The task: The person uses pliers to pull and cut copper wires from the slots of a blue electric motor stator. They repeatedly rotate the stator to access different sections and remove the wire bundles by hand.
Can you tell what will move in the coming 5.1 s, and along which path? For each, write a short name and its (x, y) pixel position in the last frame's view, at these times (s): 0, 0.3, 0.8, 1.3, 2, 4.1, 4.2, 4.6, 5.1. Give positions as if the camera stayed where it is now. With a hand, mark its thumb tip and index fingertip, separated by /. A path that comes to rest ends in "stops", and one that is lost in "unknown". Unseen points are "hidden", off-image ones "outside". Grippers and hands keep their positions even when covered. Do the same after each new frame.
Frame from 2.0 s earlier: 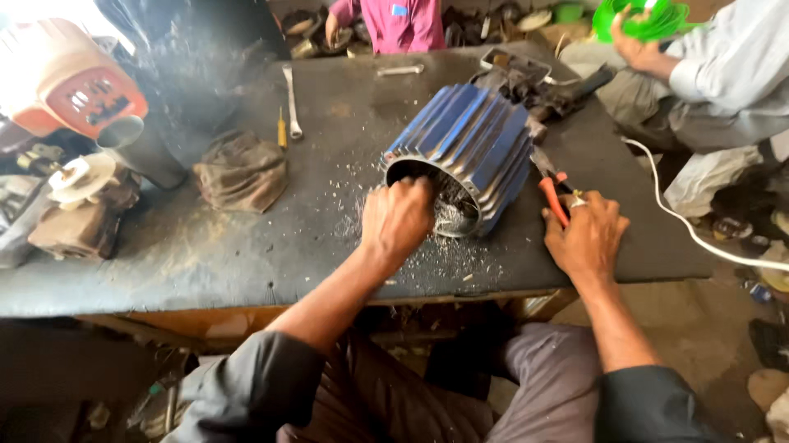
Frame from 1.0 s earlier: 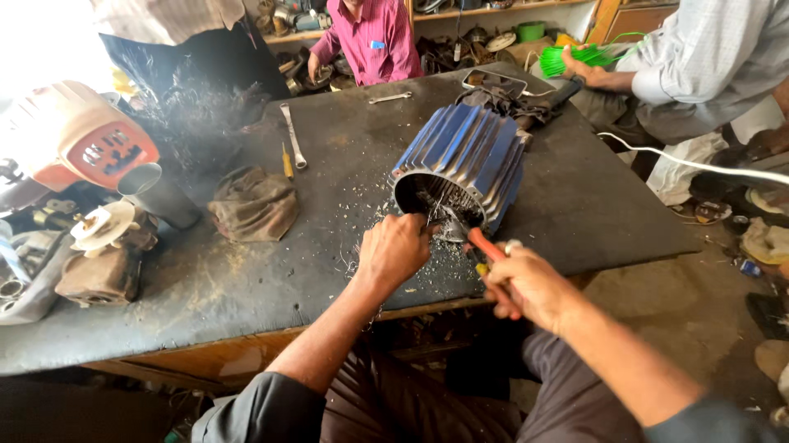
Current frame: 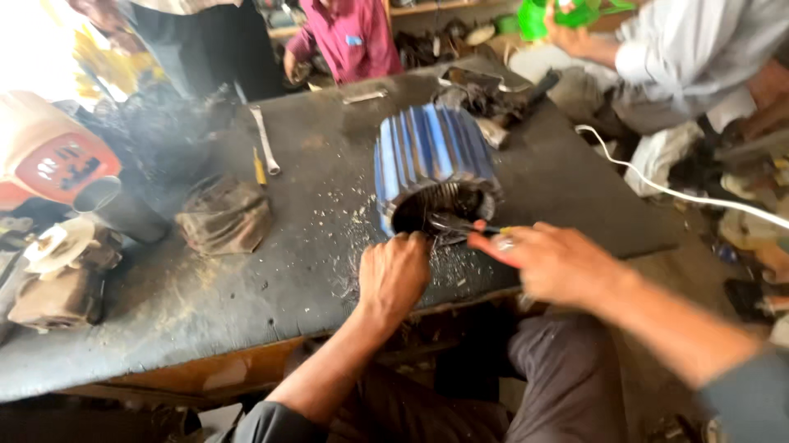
red-handled pliers: (478, 234) (489, 238) (491, 225) (476, 245) (465, 226) (528, 200) (528, 201) (545, 198) hidden
left hand: (415, 244)/(416, 248) (425, 249)/(426, 251) (435, 249)/(427, 253) (432, 241)/(423, 246) (431, 239)/(423, 240) (207, 167)/(189, 126) (209, 173)/(190, 135) (224, 285)/(200, 267) (346, 411)/(348, 402)
right hand: (522, 260)/(475, 236) (526, 269)/(485, 241) (544, 259)/(524, 237) (497, 289)/(480, 270) (476, 228)/(455, 215) (555, 240)/(559, 230) (555, 240)/(558, 230) (556, 222)/(559, 212) (523, 288)/(532, 261)

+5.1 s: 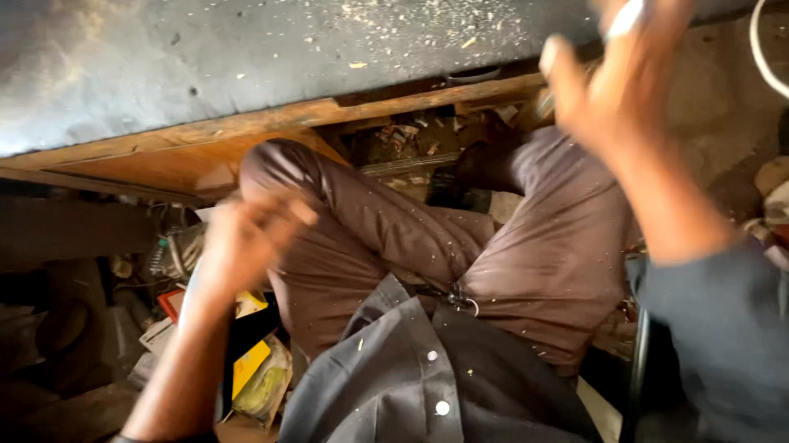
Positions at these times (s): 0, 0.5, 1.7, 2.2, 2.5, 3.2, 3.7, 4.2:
left hand: (294, 209)/(298, 200) (248, 209)/(261, 208) outside outside outside outside outside outside
right hand: (555, 58)/(589, 3) (511, 147)/(509, 130) outside outside outside outside outside outside

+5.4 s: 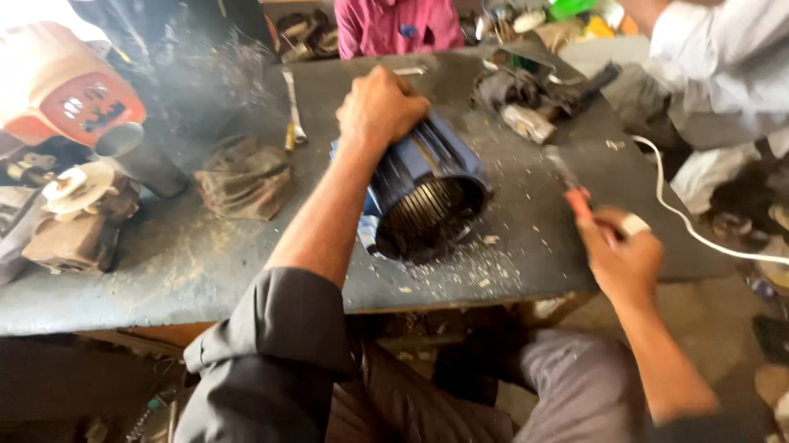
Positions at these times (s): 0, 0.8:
red-handled pliers: (577, 199) (453, 277)
left hand: (416, 106)/(414, 94) (447, 107)/(443, 95)
right hand: (582, 213)/(589, 213) (499, 318)/(480, 314)

